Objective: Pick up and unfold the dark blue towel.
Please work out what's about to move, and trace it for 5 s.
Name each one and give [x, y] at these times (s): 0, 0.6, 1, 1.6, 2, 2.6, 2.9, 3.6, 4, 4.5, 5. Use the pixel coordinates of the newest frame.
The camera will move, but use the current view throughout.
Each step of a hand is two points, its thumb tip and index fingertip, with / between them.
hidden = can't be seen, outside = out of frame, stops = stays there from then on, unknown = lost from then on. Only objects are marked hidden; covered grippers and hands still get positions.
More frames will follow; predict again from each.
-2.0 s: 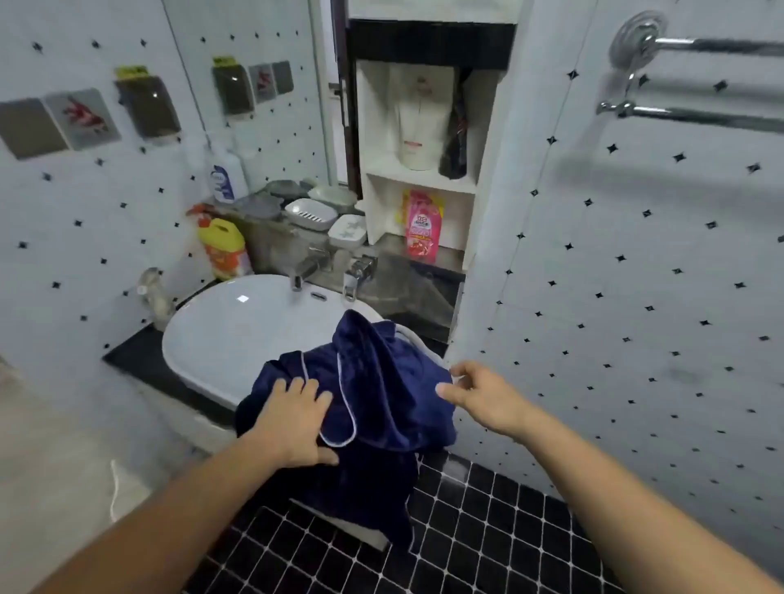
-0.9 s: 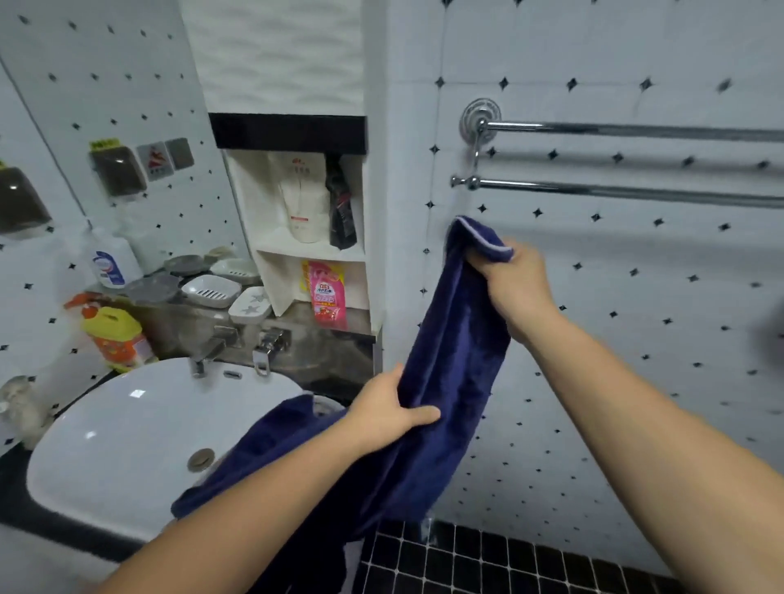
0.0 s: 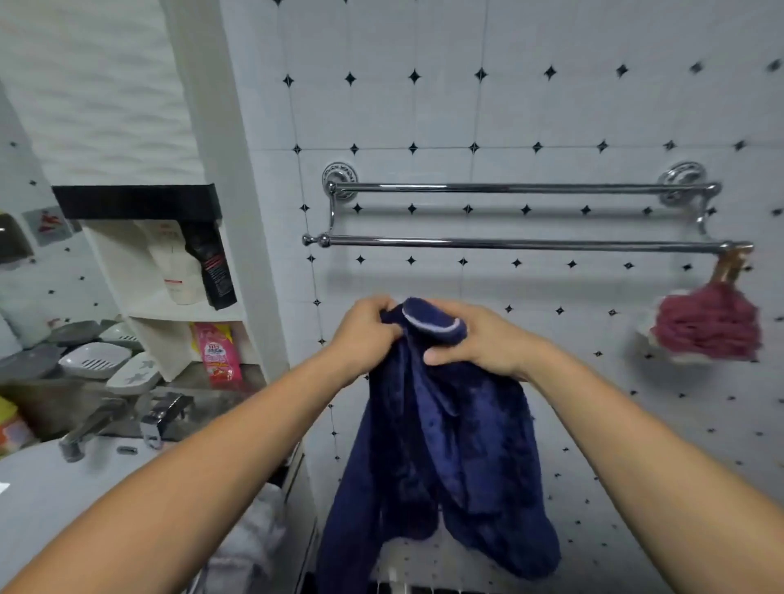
dark blue towel: [435, 447] [492, 414] [465, 452] [464, 453] [452, 470] [453, 454] [477, 459] [500, 485] [507, 471] [462, 446] [439, 434]
left hand: [401, 331]/[398, 328] [396, 415]/[380, 417] [373, 348]/[365, 339] [419, 322]/[415, 310] [466, 319]/[462, 329] [433, 262]/[450, 267] [416, 204]/[424, 219] [498, 342]/[514, 348] [501, 336]/[511, 339] [472, 278]/[477, 286] [429, 265]/[431, 274]
right hand: [421, 358]/[411, 319] [530, 272]/[536, 263] [622, 315]/[636, 311] [560, 325]/[561, 311] [484, 324]/[492, 300] [522, 443]/[514, 425] [558, 492]/[553, 469] [506, 340]/[489, 342] [495, 339]/[502, 322] [491, 421]/[487, 394] [476, 436]/[472, 422]

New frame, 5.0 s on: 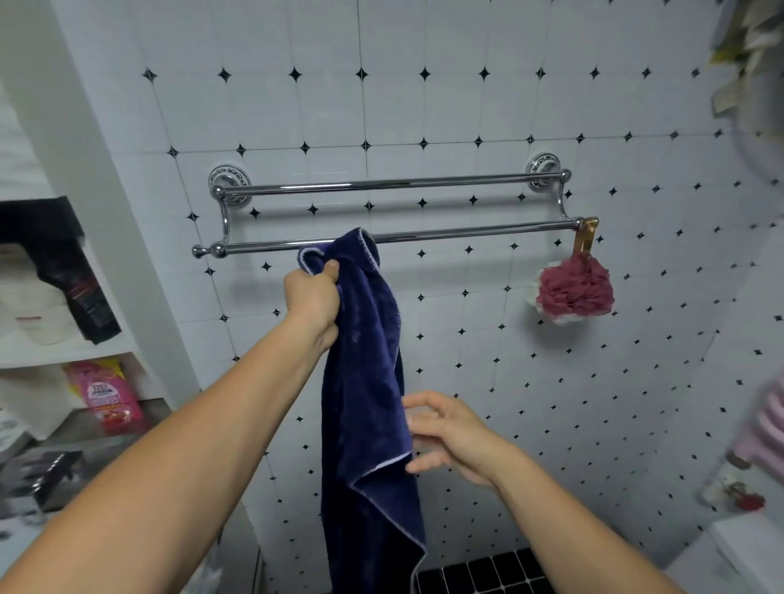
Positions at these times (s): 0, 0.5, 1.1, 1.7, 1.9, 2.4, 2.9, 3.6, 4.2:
dark blue towel: [365, 429] [387, 435] [382, 471] [357, 472] [351, 450] [344, 442] [342, 451] [359, 475] [361, 480]
left hand: [335, 265]/[338, 273] [323, 299]/[334, 310] [340, 308]/[373, 331] [358, 342]/[362, 343] [334, 322]/[348, 334] [306, 300]/[317, 312] [246, 330]/[255, 328] [261, 380]/[266, 384] [254, 410]/[244, 394]
right hand: [400, 422]/[396, 410] [444, 364]/[444, 335] [375, 365]/[352, 299] [356, 379]/[328, 369] [353, 361]/[364, 338] [396, 438]/[416, 431] [453, 363]/[442, 356] [481, 365]/[481, 366] [497, 366]/[479, 359]

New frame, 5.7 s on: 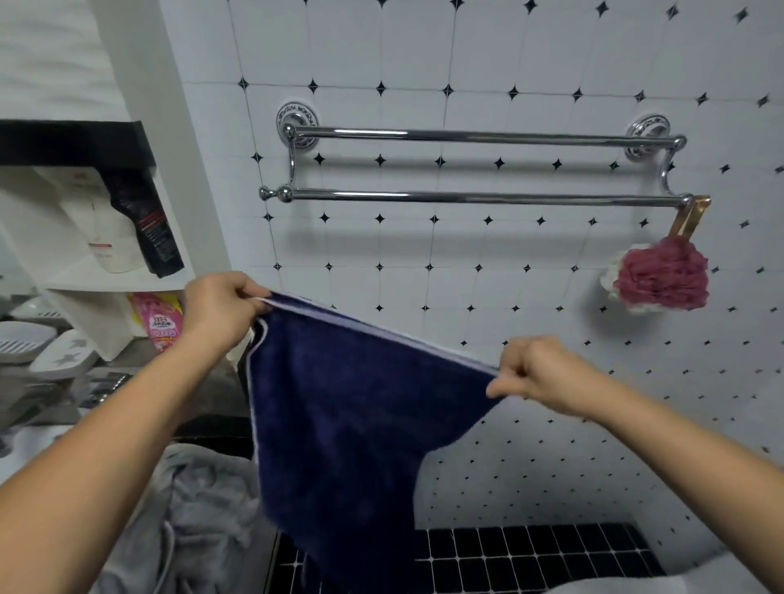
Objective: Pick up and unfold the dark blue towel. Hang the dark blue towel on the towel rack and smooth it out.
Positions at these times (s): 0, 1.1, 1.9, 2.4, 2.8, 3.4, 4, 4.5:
dark blue towel: [349, 429] [399, 442] [390, 415] [421, 349] [439, 265] [457, 186] [452, 193] [458, 185]
left hand: [266, 307]/[269, 298] [284, 301]/[287, 302] [296, 295]/[297, 298] [327, 250]/[329, 259] [356, 204]/[361, 199] [363, 136]/[358, 113] [363, 131]/[354, 119] [365, 122]/[364, 153]
right hand: [487, 395]/[521, 393] [518, 412]/[540, 411] [527, 326]/[527, 324] [510, 297]/[508, 288] [522, 196]/[519, 204] [565, 135]/[568, 130] [562, 130]/[570, 137] [577, 123]/[560, 154]

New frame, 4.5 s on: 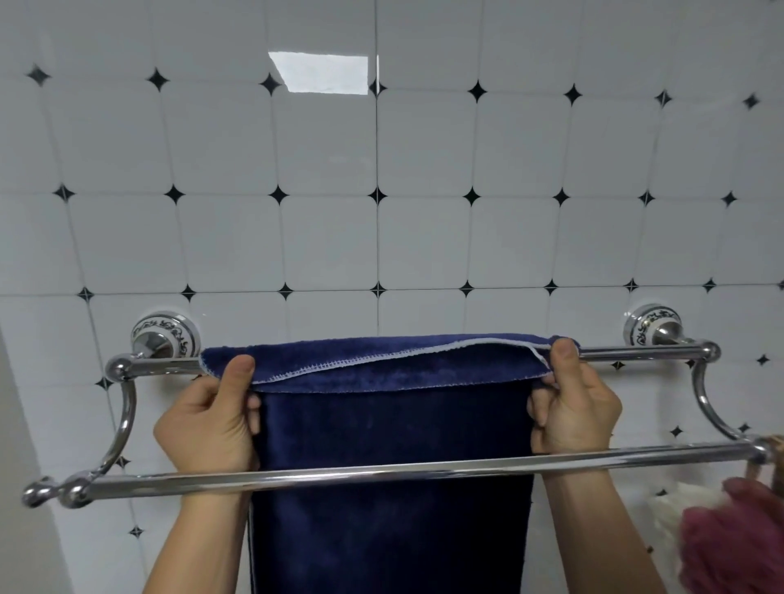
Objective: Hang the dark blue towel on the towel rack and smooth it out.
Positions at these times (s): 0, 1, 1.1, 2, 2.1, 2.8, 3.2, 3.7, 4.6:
dark blue towel: [392, 447] [373, 531] [369, 541] [394, 507] [396, 509] [398, 511] [393, 514] [365, 578] [386, 548]
left hand: [237, 357]/[247, 390] [254, 519]/[255, 547] [257, 519]/[266, 545] outside outside outside outside [199, 550]/[194, 559] [220, 406]/[245, 390]
right hand: [563, 338]/[547, 375] [553, 513]/[558, 464] [585, 507]/[559, 452] outside outside outside/[543, 573] outside [599, 485]/[606, 504] [569, 366]/[566, 356]

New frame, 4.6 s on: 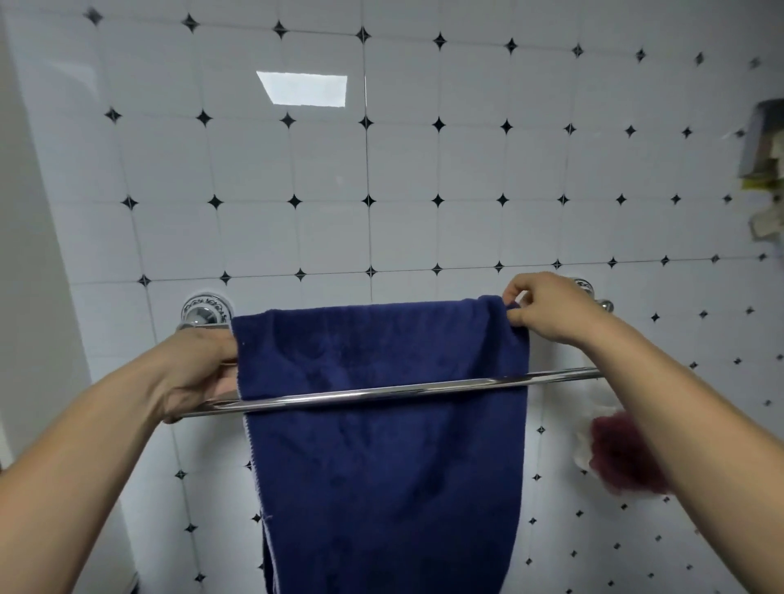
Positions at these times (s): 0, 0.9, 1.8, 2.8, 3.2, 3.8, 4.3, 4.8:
dark blue towel: [386, 447] [396, 432] [378, 442] [384, 449] [378, 450] [393, 454] [389, 437] [392, 445]
left hand: [262, 355]/[277, 345] [240, 327]/[237, 328] [267, 324]/[253, 329] [246, 298]/[235, 290] [287, 329]/[290, 316] [294, 328]/[297, 315] [286, 288]/[285, 290] [295, 317]/[294, 319]
right hand: [509, 318]/[507, 312] [533, 300]/[544, 314] [516, 311]/[537, 324] [521, 307]/[521, 309] [500, 323]/[506, 323] [518, 302]/[510, 317] [538, 309]/[553, 305] [517, 319]/[525, 324]

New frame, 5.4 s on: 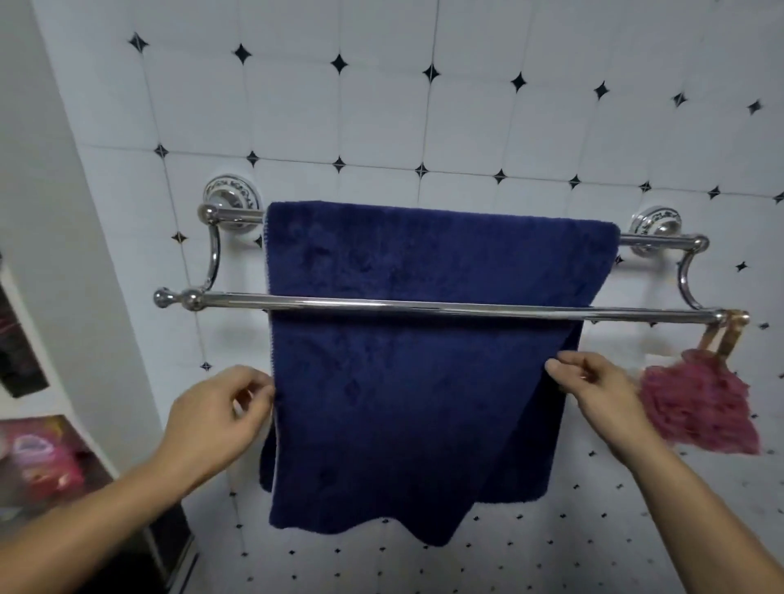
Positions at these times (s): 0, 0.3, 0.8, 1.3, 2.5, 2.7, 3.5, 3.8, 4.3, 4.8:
dark blue towel: [425, 361] [437, 370] [439, 379] [447, 367] [429, 372] [432, 372] [438, 357] [429, 370] [426, 372] [433, 383]
left hand: [272, 382]/[271, 395] [315, 338]/[304, 349] [312, 309]/[315, 300] [277, 379]/[280, 389] [301, 239]/[312, 231] [306, 249]/[317, 240] [288, 244]/[310, 228] [307, 208]/[309, 218] [300, 214]/[287, 216] [304, 219]/[294, 224]
right hand: [545, 366]/[551, 369] [566, 310]/[561, 312] [572, 313]/[565, 311] [583, 373]/[604, 385] [378, 197]/[378, 210] [383, 196]/[382, 211] [382, 193]/[384, 212] [516, 235]/[516, 229] [565, 219]/[565, 206] [643, 207]/[637, 210]

